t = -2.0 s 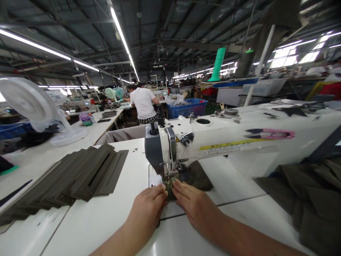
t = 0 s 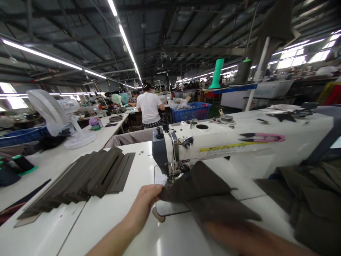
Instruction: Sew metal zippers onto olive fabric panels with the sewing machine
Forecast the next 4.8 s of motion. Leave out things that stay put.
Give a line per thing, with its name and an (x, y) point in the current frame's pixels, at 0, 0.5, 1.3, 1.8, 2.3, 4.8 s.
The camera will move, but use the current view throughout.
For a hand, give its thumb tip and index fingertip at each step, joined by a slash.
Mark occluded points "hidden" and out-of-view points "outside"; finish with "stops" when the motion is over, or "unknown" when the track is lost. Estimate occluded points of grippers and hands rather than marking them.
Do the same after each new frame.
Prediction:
olive fabric panel with metal zipper: (205, 193) (204, 197) (206, 209) (203, 205) (203, 202) hidden
left hand: (165, 187)/(170, 203) (206, 235)/(217, 228) (171, 189)/(173, 189) (170, 189)/(174, 191) (171, 185)/(173, 189) (107, 207)/(113, 192)

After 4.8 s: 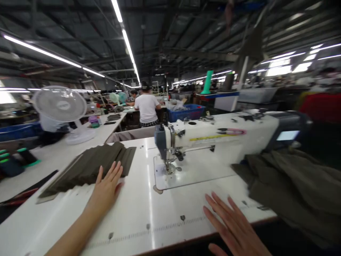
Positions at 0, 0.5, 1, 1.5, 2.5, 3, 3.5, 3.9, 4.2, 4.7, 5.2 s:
olive fabric panel with metal zipper: (290, 181) (305, 173) (226, 177) (196, 198) (191, 179) (191, 183) (193, 195) (197, 193) (197, 191) (199, 179) (202, 183)
olive slotted zipper facing strip: (124, 161) (144, 192) (144, 192) (144, 192) (144, 192) (148, 200) (156, 233) (182, 221) (180, 218) (171, 213) (165, 212)
right hand: (213, 240)/(204, 212) (305, 198)/(319, 184) (235, 192)/(222, 188) (202, 187)/(207, 186) (204, 171)/(203, 171) (187, 194)/(176, 183) (180, 190)/(172, 180) (183, 194)/(172, 182) (184, 193)/(172, 180) (177, 191)/(170, 176) (178, 189)/(173, 174)

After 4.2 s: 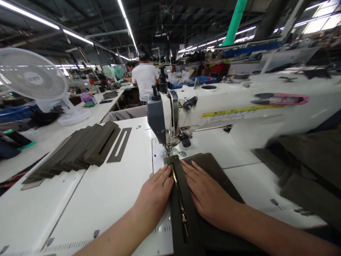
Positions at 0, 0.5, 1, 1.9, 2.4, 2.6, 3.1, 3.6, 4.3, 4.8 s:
olive fabric panel with metal zipper: (210, 196) (208, 182) (208, 183) (203, 175) (200, 169) (202, 170) (202, 172) (197, 163) (201, 169) (198, 158)
olive slotted zipper facing strip: (181, 206) (171, 200) (164, 199) (180, 193) (180, 188) (181, 189) (178, 189) (173, 176) (175, 171) (174, 163)
left hand: (169, 184)/(176, 179) (171, 182)/(176, 174) (170, 184)/(173, 177) (170, 168)/(174, 165) (171, 166)/(175, 162) (171, 166)/(175, 163) (171, 167)/(175, 163) (166, 161)/(173, 160) (169, 175)/(176, 172) (169, 164)/(173, 161)
right hand: (187, 187)/(173, 171) (178, 184)/(169, 165) (180, 183)/(173, 163) (186, 177)/(172, 163) (185, 174)/(173, 160) (186, 173)/(173, 160) (182, 173)/(172, 160) (181, 168)/(170, 157) (184, 199)/(178, 200) (180, 181)/(175, 183)

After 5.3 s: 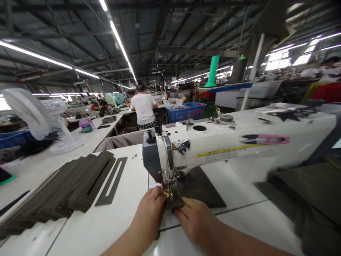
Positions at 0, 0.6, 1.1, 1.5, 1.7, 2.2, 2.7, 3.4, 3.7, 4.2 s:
olive fabric panel with metal zipper: (196, 188) (195, 190) (195, 190) (193, 187) (196, 186) (197, 184) (196, 189) (197, 187) (197, 186) (194, 181)
olive slotted zipper facing strip: (172, 191) (171, 190) (170, 194) (171, 190) (172, 189) (172, 189) (171, 191) (174, 197) (174, 194) (173, 190)
left hand: (164, 201)/(169, 200) (157, 203)/(160, 211) (175, 220)/(178, 219) (175, 216)/(178, 212) (176, 214)/(176, 217) (175, 215)/(176, 218) (175, 221)/(176, 222) (167, 223)/(174, 217) (166, 215)/(172, 211) (164, 201)/(169, 198)
right hand: (176, 213)/(172, 216) (174, 193)/(174, 199) (175, 193)/(175, 196) (177, 192)/(179, 197) (177, 189)/(178, 193) (179, 185)/(177, 185) unknown

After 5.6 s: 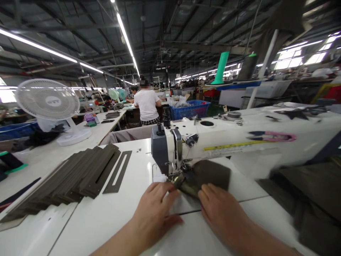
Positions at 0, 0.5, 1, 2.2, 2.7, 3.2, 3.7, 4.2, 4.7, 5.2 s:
olive fabric panel with metal zipper: (205, 178) (221, 216) (212, 190) (209, 201) (213, 202) (216, 213) (209, 212) (210, 213) (206, 208) (205, 206)
olive slotted zipper facing strip: (184, 185) (198, 184) (188, 182) (197, 182) (196, 178) (192, 182) (200, 179) (202, 177) (203, 173) (202, 172)
left hand: (184, 215)/(182, 195) (186, 225)/(199, 217) (190, 220)/(196, 201) (246, 251)/(249, 226) (254, 239)/(252, 210) (171, 196)/(173, 189) (169, 188)/(172, 189) (170, 193)/(172, 194) (170, 186)/(172, 190) (170, 185)/(172, 188)

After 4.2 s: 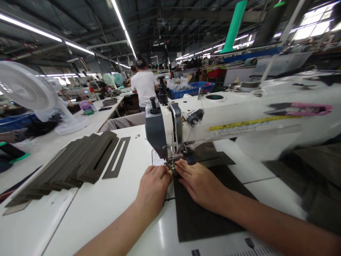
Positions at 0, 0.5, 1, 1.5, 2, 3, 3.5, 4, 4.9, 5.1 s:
olive fabric panel with metal zipper: (210, 196) (206, 191) (205, 189) (206, 188) (186, 232) (184, 208) (201, 201) (212, 184) (216, 209) (214, 211)
olive slotted zipper facing strip: (202, 161) (203, 157) (203, 156) (199, 159) (197, 208) (187, 190) (193, 195) (175, 184) (184, 211) (182, 213)
left hand: (168, 178)/(171, 179) (168, 171)/(171, 175) (169, 170)/(170, 173) (167, 169)/(169, 172) (173, 208)/(182, 205) (180, 196)/(185, 193) (173, 176)/(178, 176) (169, 187)/(174, 190) (176, 205)/(186, 185) (175, 206)/(184, 185)
right hand: (180, 178)/(174, 169) (179, 175)/(173, 168) (179, 173)/(173, 168) (191, 166)/(183, 160) (197, 213)/(213, 229) (209, 218)/(197, 218) (149, 246)/(158, 204) (187, 171)/(185, 171) (212, 158)/(202, 150) (215, 158)/(206, 161)

